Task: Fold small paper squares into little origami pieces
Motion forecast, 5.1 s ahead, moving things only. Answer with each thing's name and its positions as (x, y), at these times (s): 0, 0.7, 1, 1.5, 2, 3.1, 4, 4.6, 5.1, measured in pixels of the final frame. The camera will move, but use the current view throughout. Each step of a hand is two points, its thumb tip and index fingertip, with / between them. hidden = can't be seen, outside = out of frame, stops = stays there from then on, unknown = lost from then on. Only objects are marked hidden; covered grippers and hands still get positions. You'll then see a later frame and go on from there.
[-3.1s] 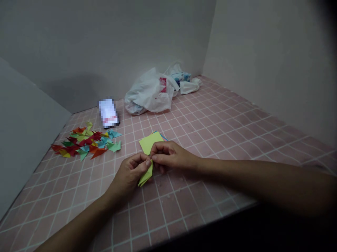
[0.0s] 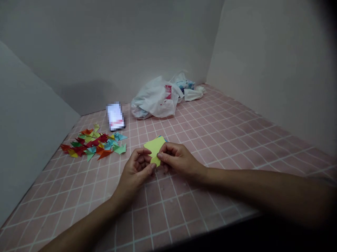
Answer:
folded yellow origami paper: (155, 160) (151, 158) (153, 159) (158, 163) (158, 165) (160, 165) stops
left hand: (156, 164)/(150, 154) (154, 162)/(148, 150) (151, 160)/(147, 154) (153, 159)/(152, 162) (155, 160)/(154, 163) (155, 161)/(155, 165) (156, 161)/(156, 166) (158, 163)/(155, 169) (157, 162)/(154, 169)

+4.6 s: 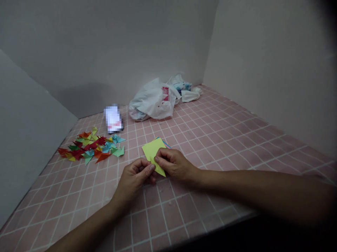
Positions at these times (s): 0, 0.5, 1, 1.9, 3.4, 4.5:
folded yellow origami paper: (158, 168) (158, 169) (151, 164) (149, 167) (147, 162) (150, 159)
left hand: (156, 165)/(153, 171) (155, 165)/(152, 171) (149, 162)/(147, 168) (143, 159)/(144, 168) (143, 158)/(143, 168) (151, 164)/(147, 156)
right hand: (156, 159)/(160, 166) (155, 160)/(160, 167) (149, 170)/(157, 172) (149, 173)/(159, 173) (153, 160)/(153, 158) (152, 162)/(155, 165)

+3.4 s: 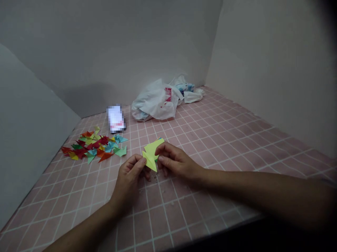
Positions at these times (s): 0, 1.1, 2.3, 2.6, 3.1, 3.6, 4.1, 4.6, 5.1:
folded yellow origami paper: (151, 162) (154, 160) (157, 166) (159, 175) (159, 188) (158, 189) (155, 168) (154, 160) (155, 167)
left hand: (147, 158)/(146, 168) (155, 164)/(150, 156) (152, 169)/(156, 169) (153, 175)/(156, 179) (151, 191)/(161, 197) (152, 189)/(149, 193) (160, 172)/(155, 181) (148, 160)/(151, 169) (146, 158)/(148, 169)
right hand: (157, 160)/(156, 158) (156, 163)/(159, 165) (160, 162)/(161, 167) (158, 170)/(161, 175) (160, 173)/(165, 179) (162, 213)/(160, 187) (155, 170)/(163, 173) (158, 155)/(165, 162) (156, 165)/(163, 168)

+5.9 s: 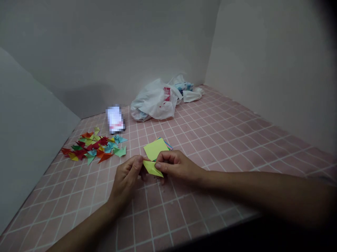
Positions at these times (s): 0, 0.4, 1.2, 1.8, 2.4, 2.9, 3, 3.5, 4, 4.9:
left hand: (144, 158)/(149, 167) (145, 159)/(146, 176) (151, 163)/(153, 170) (154, 164)/(153, 172) (155, 168)/(152, 166) (151, 170)/(152, 168) (150, 171)/(153, 172) (150, 172)/(152, 170) (148, 163)/(151, 161) (153, 161)/(152, 161)
right hand: (153, 166)/(159, 171) (151, 174)/(158, 176) (155, 159)/(160, 167) (155, 163)/(160, 169) (156, 160)/(158, 166) (155, 161)/(157, 169) stops

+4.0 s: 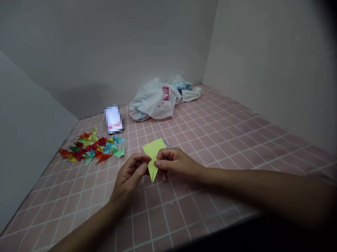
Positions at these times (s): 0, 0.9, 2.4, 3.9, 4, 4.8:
folded yellow origami paper: (153, 169) (152, 164) (152, 169) (153, 161) (152, 161) (154, 164)
left hand: (147, 163)/(149, 161) (152, 162)/(150, 162) (149, 164)/(148, 164) (151, 167)/(148, 167) (151, 166)/(148, 166) (152, 167)/(152, 169)
right hand: (152, 163)/(158, 169) (152, 163)/(154, 168) (158, 170)/(155, 172) (154, 160)/(159, 163) (153, 161)/(158, 164) (154, 168)/(158, 169)

